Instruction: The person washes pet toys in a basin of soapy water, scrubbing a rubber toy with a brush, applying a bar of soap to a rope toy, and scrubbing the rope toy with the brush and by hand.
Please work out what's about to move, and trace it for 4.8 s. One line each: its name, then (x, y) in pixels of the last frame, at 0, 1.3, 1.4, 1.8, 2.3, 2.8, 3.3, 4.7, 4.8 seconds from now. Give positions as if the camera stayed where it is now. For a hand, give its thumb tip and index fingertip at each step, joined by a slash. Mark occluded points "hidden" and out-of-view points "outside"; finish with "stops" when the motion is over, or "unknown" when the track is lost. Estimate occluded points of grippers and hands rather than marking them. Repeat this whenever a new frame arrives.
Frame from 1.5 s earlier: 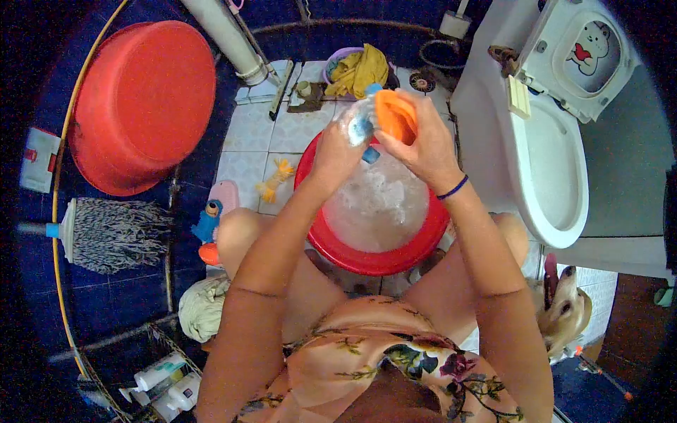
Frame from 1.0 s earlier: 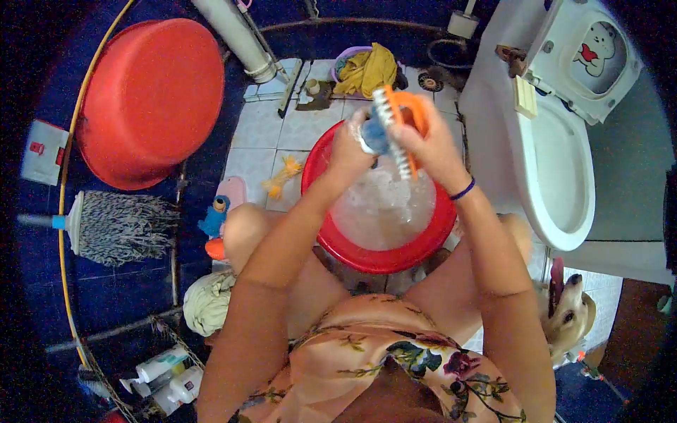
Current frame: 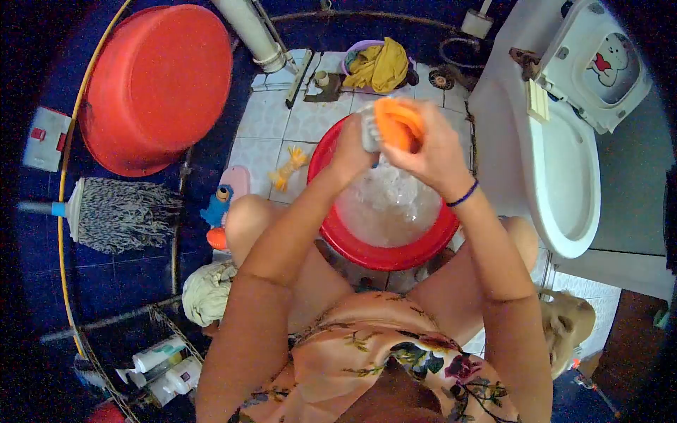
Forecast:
blue animal-shaped pet toy: (370, 129) (361, 142) (359, 124) (355, 112) (352, 120) (384, 107) (351, 98) (356, 88) (353, 85)
orange scrub brush: (397, 125) (383, 133) (390, 131) (397, 122) (409, 139) (427, 123) (404, 102) (419, 99) (400, 111)
left hand: (391, 135)/(394, 112) (355, 83)/(372, 98) (329, 75)/(358, 87) (311, 78)/(346, 84) (305, 78)/(343, 84) (377, 96)/(394, 97) (365, 90)/(381, 86) (369, 86)/(388, 82) (373, 94)/(390, 89)
right hand: (384, 144)/(403, 103) (375, 142)/(390, 118) (376, 140)/(393, 115) (391, 136)/(405, 108) (416, 114)/(388, 119) (424, 112)/(420, 88) (391, 111)/(412, 83) (401, 101)/(424, 80) (386, 118)/(409, 90)

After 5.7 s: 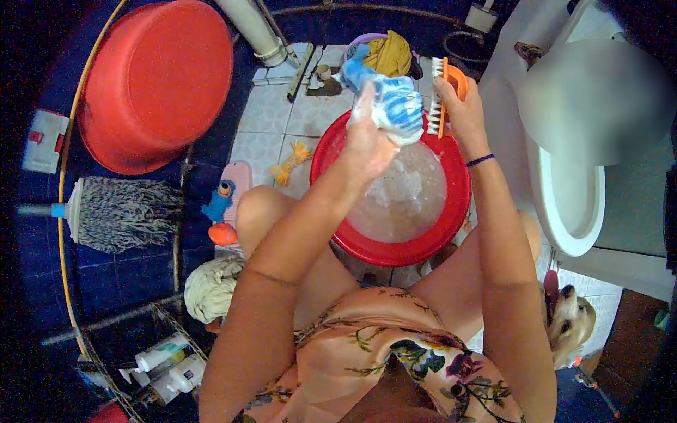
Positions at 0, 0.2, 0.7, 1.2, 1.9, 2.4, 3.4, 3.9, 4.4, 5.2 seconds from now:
blue animal-shaped pet toy: (385, 97) (381, 89) (381, 104) (357, 81) (361, 91) (355, 83) (369, 95) (386, 100) (405, 127) (389, 134)
orange scrub brush: (445, 93) (417, 109) (422, 115) (382, 129) (406, 112) (383, 125) (425, 112) (452, 100) (440, 94) (416, 106)
left hand: (366, 81)/(402, 82) (361, 78)/(398, 81) (376, 83)/(395, 88) (351, 72)/(362, 81) (353, 78)/(375, 86) (365, 88)/(386, 93) (352, 71)/(365, 85) (369, 80)/(397, 86) (397, 107)/(406, 107) (397, 107)/(406, 105)
right hand: (436, 79)/(446, 78) (402, 103)/(416, 92) (409, 114)/(424, 94) (373, 144)/(389, 107) (389, 120)/(409, 97) (375, 131)/(395, 101) (417, 99)/(428, 83) (439, 94)/(450, 74) (426, 97)/(444, 72) (409, 114)/(425, 83)

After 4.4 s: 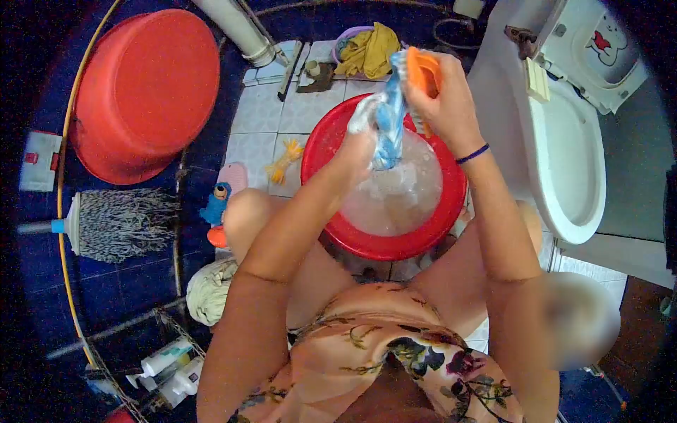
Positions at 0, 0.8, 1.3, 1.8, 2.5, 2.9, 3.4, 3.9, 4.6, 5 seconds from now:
blue animal-shaped pet toy: (389, 118) (373, 127) (378, 114) (379, 105) (371, 87) (369, 113) (375, 96) (386, 118) (383, 119) (382, 126)
orange scrub brush: (421, 82) (397, 96) (441, 97) (435, 94) (378, 111) (389, 108) (377, 124) (426, 83) (451, 86) (447, 96)
left hand: (379, 99)/(389, 98) (379, 98)/(389, 96) (375, 107)/(389, 111) (375, 112)/(374, 73) (364, 88)/(385, 91) (368, 90)/(388, 90) (369, 91)/(389, 94) (373, 93)/(389, 97) (378, 97)/(396, 94) (373, 95)/(394, 108)
right hand: (406, 86)/(424, 59) (389, 105)/(405, 72) (453, 69)/(420, 63) (443, 68)/(418, 70) (374, 125)/(380, 91) (382, 123)/(390, 88) (370, 138)/(379, 103) (411, 85)/(431, 60) (459, 58)/(439, 55) (456, 60)/(425, 53)

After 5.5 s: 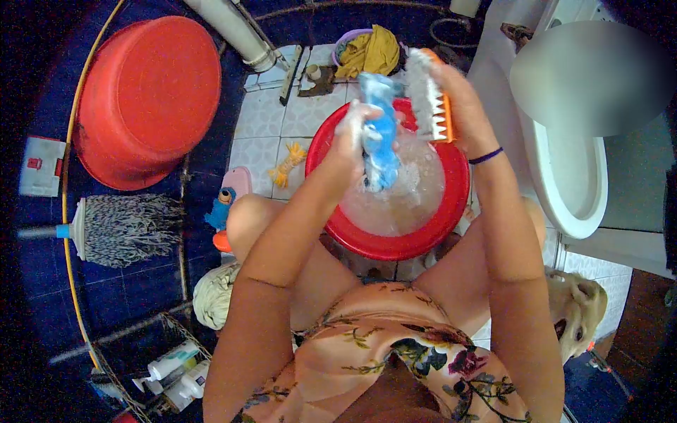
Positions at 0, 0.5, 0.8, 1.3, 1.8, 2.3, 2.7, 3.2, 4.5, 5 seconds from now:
blue animal-shaped pet toy: (379, 131) (382, 145) (375, 148) (388, 143) (390, 145) (377, 151) (377, 134) (385, 138) (377, 142) (381, 143)
orange scrub brush: (432, 96) (411, 95) (398, 108) (425, 89) (427, 88) (402, 114) (443, 108) (438, 116) (389, 115) (402, 106)
left hand: (377, 111)/(388, 108) (380, 99)/(396, 110) (381, 94)/(393, 98) (389, 105)/(399, 108) (388, 106)/(400, 106) (385, 103)/(401, 109) (378, 102)/(401, 110) (394, 121)/(401, 105) (379, 105)/(397, 110) (382, 107)/(395, 108)
right hand: (432, 65)/(417, 72) (397, 107)/(413, 73) (389, 116)/(406, 78) (401, 103)/(420, 71) (401, 100)/(420, 68) (386, 127)/(404, 90) (440, 76)/(418, 75) (425, 88)/(415, 84) (379, 126)/(392, 94) (389, 119)/(404, 89)

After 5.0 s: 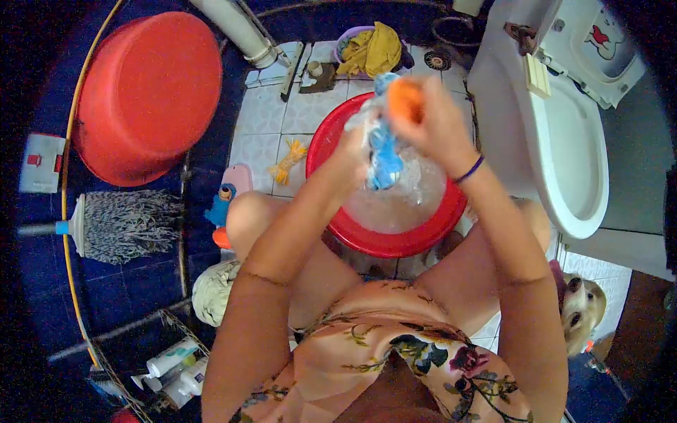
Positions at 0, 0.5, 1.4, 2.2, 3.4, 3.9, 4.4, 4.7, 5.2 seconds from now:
blue animal-shaped pet toy: (383, 140) (389, 127) (377, 123) (393, 146) (380, 141) (380, 185) (377, 199) (392, 184) (377, 174)
orange scrub brush: (405, 103) (462, 106) (457, 83) (430, 85) (459, 88) (476, 115) (436, 161) (430, 158) (423, 165)
left hand: (385, 104)/(398, 105) (376, 97)/(405, 102) (364, 90)/(387, 94) (381, 107)/(398, 102) (396, 114)/(388, 112) (380, 198)/(374, 197) (379, 199)/(378, 196) (390, 163)/(399, 175) (388, 173)/(379, 166)
right hand: (392, 115)/(407, 85) (467, 65)/(439, 64) (445, 73)/(444, 64) (419, 87)/(433, 65) (451, 74)/(467, 59) (467, 88)/(481, 71) (428, 147)/(433, 146) (435, 139)/(428, 147) (413, 171)/(402, 172)

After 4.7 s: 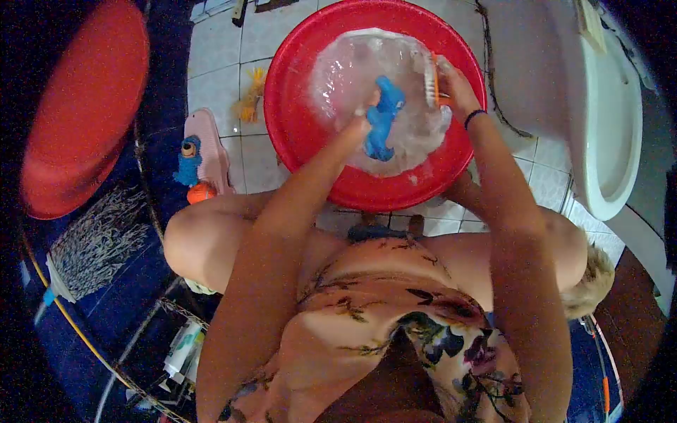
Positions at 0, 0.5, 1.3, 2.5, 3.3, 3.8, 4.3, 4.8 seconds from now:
blue animal-shaped pet toy: (383, 117) (362, 105) (405, 124) (402, 120) (388, 120) (420, 137) (418, 108) (440, 72)
orange scrub brush: (434, 81) (422, 89) stops
left hand: (378, 91)/(392, 104) (376, 103)/(364, 92) (394, 111)/(395, 99) (396, 130)/(389, 115) (385, 134)/(381, 121) (407, 143)/(418, 125) (415, 118)/(417, 111) (335, 44)/(421, 69)
right hand: (441, 59)/(431, 67) (410, 98)/(396, 97) (431, 82)/(414, 84) (412, 122)/(421, 122) (414, 106)/(409, 106) (474, 109)/(457, 88) (456, 74)/(442, 64) (503, 41)/(479, 34)

